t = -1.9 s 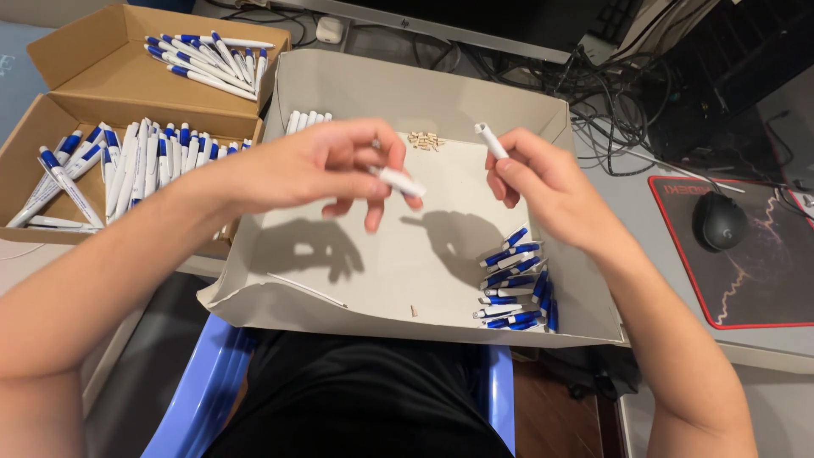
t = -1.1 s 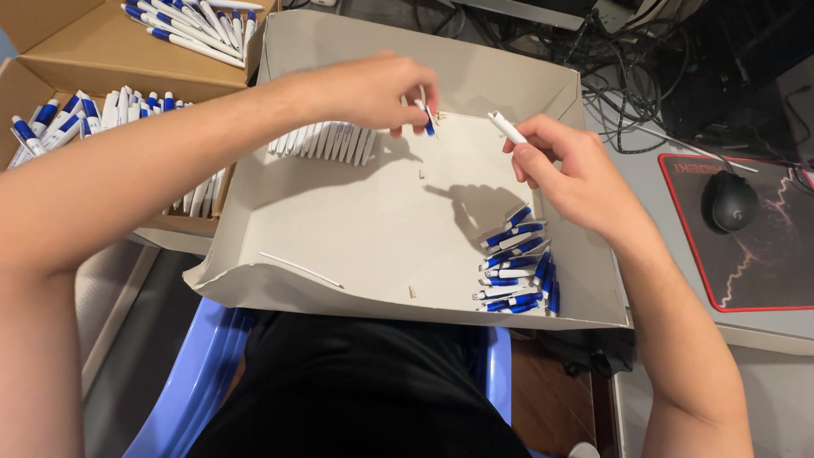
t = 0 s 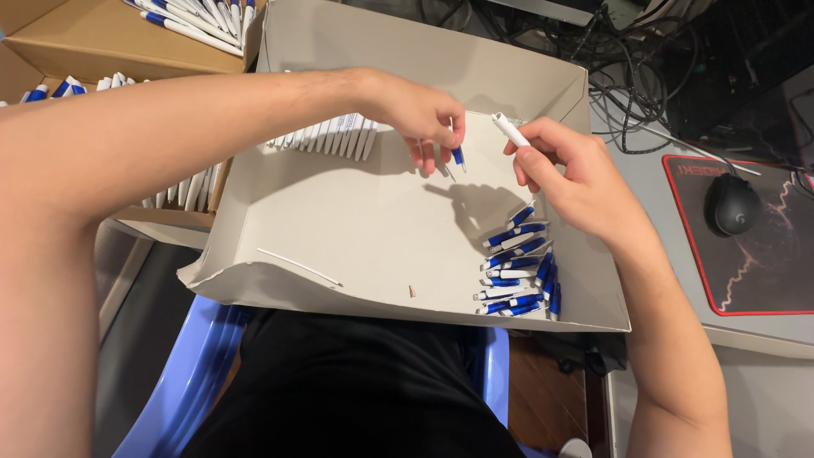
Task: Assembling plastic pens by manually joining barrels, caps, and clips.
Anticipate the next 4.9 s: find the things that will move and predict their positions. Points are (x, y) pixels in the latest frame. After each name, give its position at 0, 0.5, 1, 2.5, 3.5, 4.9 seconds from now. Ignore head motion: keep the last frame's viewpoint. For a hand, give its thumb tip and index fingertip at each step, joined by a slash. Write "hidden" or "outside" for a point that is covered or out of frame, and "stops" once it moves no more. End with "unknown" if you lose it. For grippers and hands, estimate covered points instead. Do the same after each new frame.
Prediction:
white pen barrel: (513, 132) (512, 131) (542, 109) (496, 167) (499, 158) (498, 160)
blue pen cap with white clip: (457, 154) (458, 125) (477, 153) hidden hidden hidden
thin white ink refill: hidden hidden hidden hidden (475, 95) (313, 270)
left hand: (460, 142)/(453, 152) (459, 115)/(453, 122) (476, 148)/(478, 145) (456, 169)/(449, 178) (450, 47)/(443, 59) (281, 242)/(295, 252)
right hand: (521, 153)/(509, 161) (522, 154)/(507, 160) (545, 133)/(529, 137) (503, 176)/(484, 165) (502, 178)/(494, 183) (501, 181)/(487, 174)

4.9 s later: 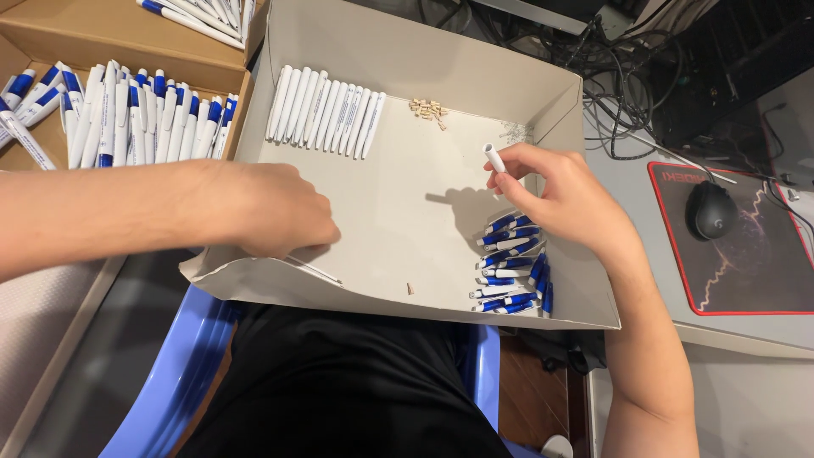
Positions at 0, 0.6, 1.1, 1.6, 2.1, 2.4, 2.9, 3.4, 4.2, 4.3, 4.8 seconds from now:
white pen barrel: (496, 160) (480, 178) (472, 179) (498, 154) (458, 170) (459, 158) (415, 139) (338, 127) hidden hidden hidden
left hand: (278, 237)/(291, 247) (401, 207)/(422, 176) (430, 187)/(438, 193) (409, 147)/(409, 161) (444, 152)/(433, 169) (458, 153)/(447, 146) (380, 108)/(379, 116) (321, 73)/(325, 96) (323, 83)/(325, 106) (329, 90)/(312, 102) (350, 105)/(368, 117)
right hand: (498, 181)/(484, 174) (492, 183)/(468, 173) (487, 188)/(474, 174) (513, 166)/(502, 150) (470, 179)/(456, 165) (470, 170)/(459, 158) (507, 129)/(494, 129) (510, 137)/(502, 146) (487, 153)/(482, 154) (483, 158)/(479, 158) (483, 173)/(475, 172)

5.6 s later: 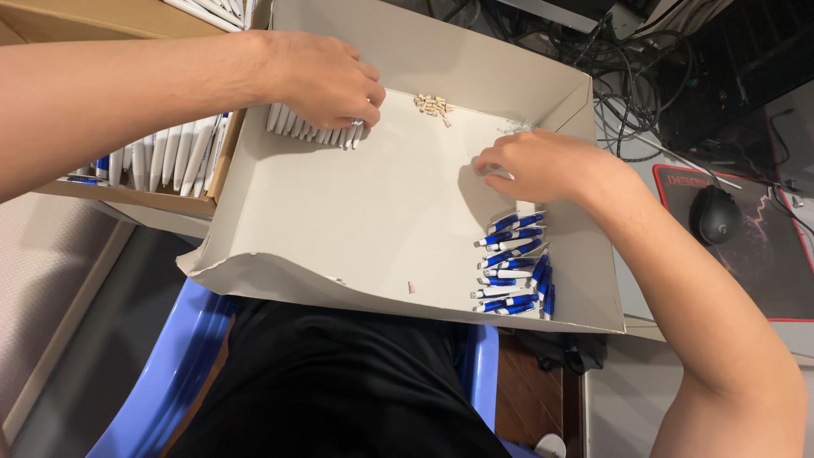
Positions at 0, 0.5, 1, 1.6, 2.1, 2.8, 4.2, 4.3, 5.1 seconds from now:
left hand: (351, 120)/(364, 123) (347, 94)/(365, 104) unknown
right hand: (491, 176)/(480, 174) (492, 177)/(480, 175) (524, 200)/(512, 188) (520, 212)/(506, 196) (519, 181)/(508, 174) (475, 180)/(470, 215) (481, 184)/(479, 213) (481, 182)/(471, 204) (481, 184)/(471, 204)

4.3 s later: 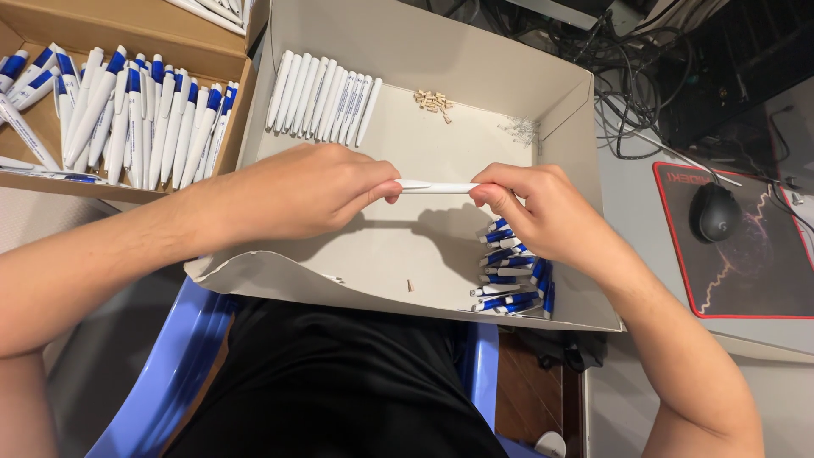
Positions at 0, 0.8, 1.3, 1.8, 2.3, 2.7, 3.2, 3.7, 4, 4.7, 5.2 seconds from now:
left hand: (387, 186)/(384, 203) (383, 197)/(389, 185) (382, 199)/(391, 188) (382, 201)/(392, 189) stops
right hand: (480, 181)/(470, 204) (480, 183)/(469, 204) (476, 195)/(472, 206) (475, 195)/(469, 216) (477, 192)/(468, 216) (471, 204)/(466, 204) (474, 202)/(463, 208) stops

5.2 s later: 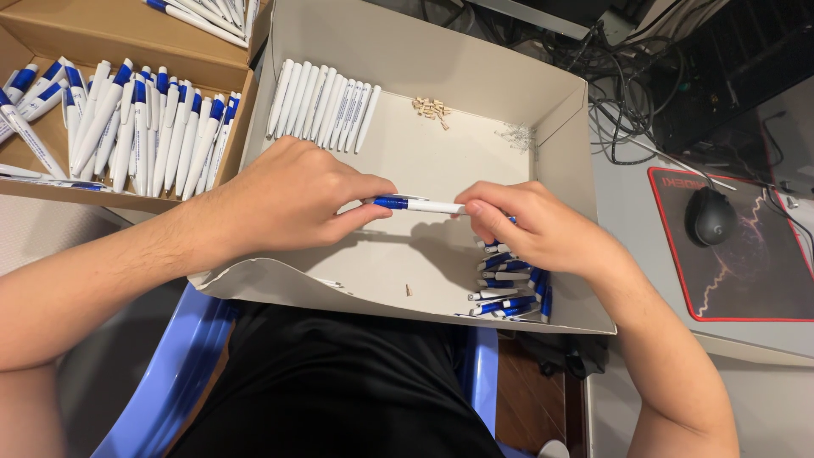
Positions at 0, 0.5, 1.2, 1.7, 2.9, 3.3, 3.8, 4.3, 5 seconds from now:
white pen barrel: (441, 207) (449, 208) (442, 210) (442, 210) (456, 189) (482, 187) (512, 176) (505, 171) (459, 111)
blue pen cap with white clip: (390, 202) (391, 202) (392, 203) (392, 204) (388, 173) (390, 165) (433, 158) (418, 145) (360, 187)
left hand: (380, 213)/(389, 201) (381, 213)/(387, 202) (381, 214)/(388, 203) (383, 210)/(387, 200) (378, 176)/(388, 160) (384, 174)/(400, 159) (422, 165)/(438, 157) (402, 146)/(424, 137) (345, 190)/(344, 185)
right hand: (473, 203)/(458, 219) (468, 213)/(453, 211) (471, 207)/(456, 220) (469, 212)/(450, 216) (482, 203)/(449, 192) (489, 196)/(485, 198) (464, 185)/(452, 185) (454, 184)/(454, 190) (445, 129)/(456, 140)

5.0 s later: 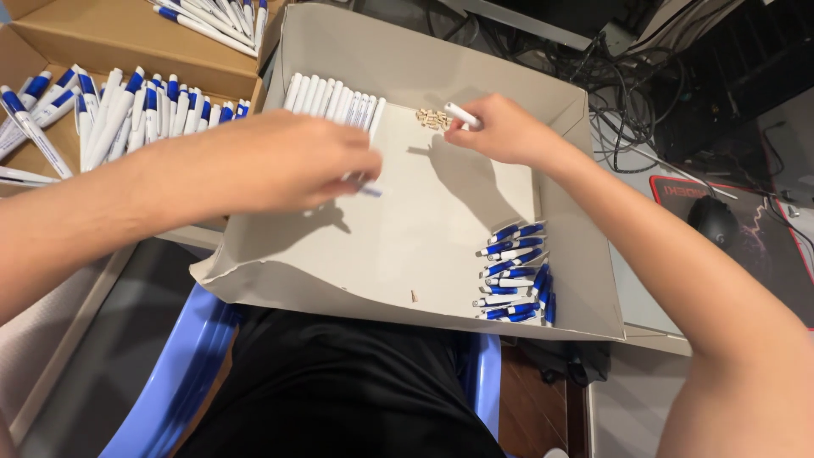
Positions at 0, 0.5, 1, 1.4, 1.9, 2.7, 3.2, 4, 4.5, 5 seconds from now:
white pen barrel: (463, 116) (470, 102) (502, 112) (514, 114) (524, 102) (469, 155) (437, 191) (436, 210) (437, 205) (454, 186)
blue pen cap with white clip: (366, 190) (299, 241) (331, 236) (454, 212) (529, 236) hidden hidden hidden hidden hidden
thin white ink refill: hidden hidden hidden hidden hidden hidden hidden hidden (434, 162) (422, 132)
left hand: (351, 192)/(350, 187) (270, 238)/(283, 234) (312, 226)/(312, 227) (442, 214)/(437, 208) (523, 246)/(518, 234) (426, 168)/(420, 141) (418, 184)/(408, 188) (434, 185)/(430, 187) (425, 134)/(431, 131) (411, 84)/(405, 81)
right hand: (449, 133)/(460, 143) (462, 124)/(463, 124) (492, 125)/(488, 133) (501, 125)/(502, 140) (515, 109)/(517, 128) (466, 163)/(453, 158) (442, 202)/(434, 203) (439, 216)/(429, 214) (437, 218)/(446, 220) (454, 196)/(450, 202)

